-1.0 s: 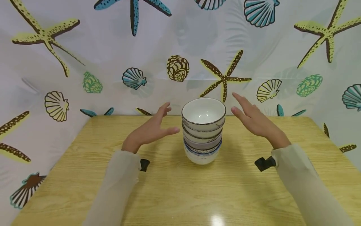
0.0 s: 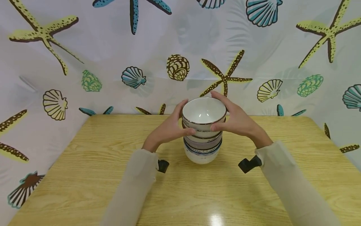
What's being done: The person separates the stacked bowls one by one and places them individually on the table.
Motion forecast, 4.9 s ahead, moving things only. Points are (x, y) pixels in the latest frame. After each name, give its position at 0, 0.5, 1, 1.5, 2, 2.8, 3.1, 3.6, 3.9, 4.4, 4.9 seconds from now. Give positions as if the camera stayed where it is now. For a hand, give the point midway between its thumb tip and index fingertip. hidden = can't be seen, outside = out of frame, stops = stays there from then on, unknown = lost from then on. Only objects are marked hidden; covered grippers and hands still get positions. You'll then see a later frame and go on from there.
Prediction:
white bowl with brown rim: (204, 114) (204, 114) (204, 113) (204, 113) (204, 113) (210, 106) (218, 103) (237, 100) (253, 103) (253, 123) (247, 138)
right hand: (198, 108) (196, 111) (196, 112) (196, 112) (196, 112) (202, 104) (210, 101) (227, 99) (240, 103) (241, 120) (235, 134)

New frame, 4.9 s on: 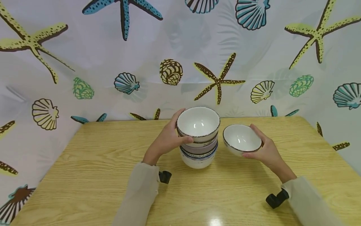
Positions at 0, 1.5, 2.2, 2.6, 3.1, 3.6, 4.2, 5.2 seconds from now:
white bowl with brown rim: (242, 140) (236, 153) stops
right hand: (231, 136) (225, 147) (224, 140) (220, 134) (212, 126) (199, 119) (192, 118) (190, 119)

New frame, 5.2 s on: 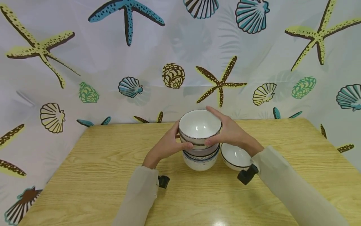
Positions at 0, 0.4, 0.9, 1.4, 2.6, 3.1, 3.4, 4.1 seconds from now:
white bowl with speckled brown rim: (200, 126) (201, 126) (206, 119) (219, 112) (253, 119) (266, 127) (271, 132) (278, 144)
right hand: (192, 121) (193, 121) (199, 115) (212, 110) (241, 116) (253, 123) (258, 128) (264, 138)

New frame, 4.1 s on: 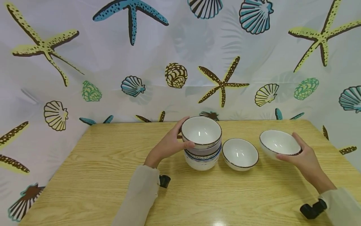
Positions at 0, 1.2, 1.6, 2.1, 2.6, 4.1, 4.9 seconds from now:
white bowl with speckled brown rim: (280, 145) (280, 154) (280, 155) (279, 155) (282, 154) stops
left hand: (183, 126) (182, 126) (181, 126) (181, 127) (183, 133) (184, 135) (182, 132)
right hand: (265, 139) (265, 148) (266, 150) (265, 151) (266, 145) (207, 127) (196, 127)

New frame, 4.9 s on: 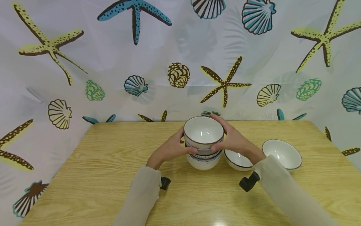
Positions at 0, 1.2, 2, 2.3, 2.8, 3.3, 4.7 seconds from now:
white brown-rimmed bowl with flower print: (204, 132) (204, 132) (205, 128) (209, 126) (216, 122) (219, 121) (271, 130)
right hand: (198, 126) (196, 127) (197, 124) (200, 122) (207, 118) (210, 117) (258, 125)

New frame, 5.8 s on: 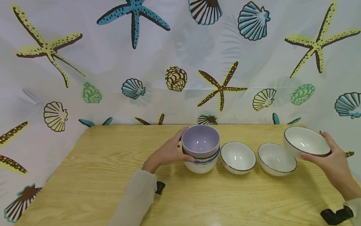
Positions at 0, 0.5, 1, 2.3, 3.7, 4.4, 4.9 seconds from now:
white brown-rimmed bowl with flower print: (306, 143) (311, 146) (314, 154) (315, 160) stops
right hand: (289, 138) (293, 141) (294, 146) (297, 152) (293, 155) (298, 144) (286, 138)

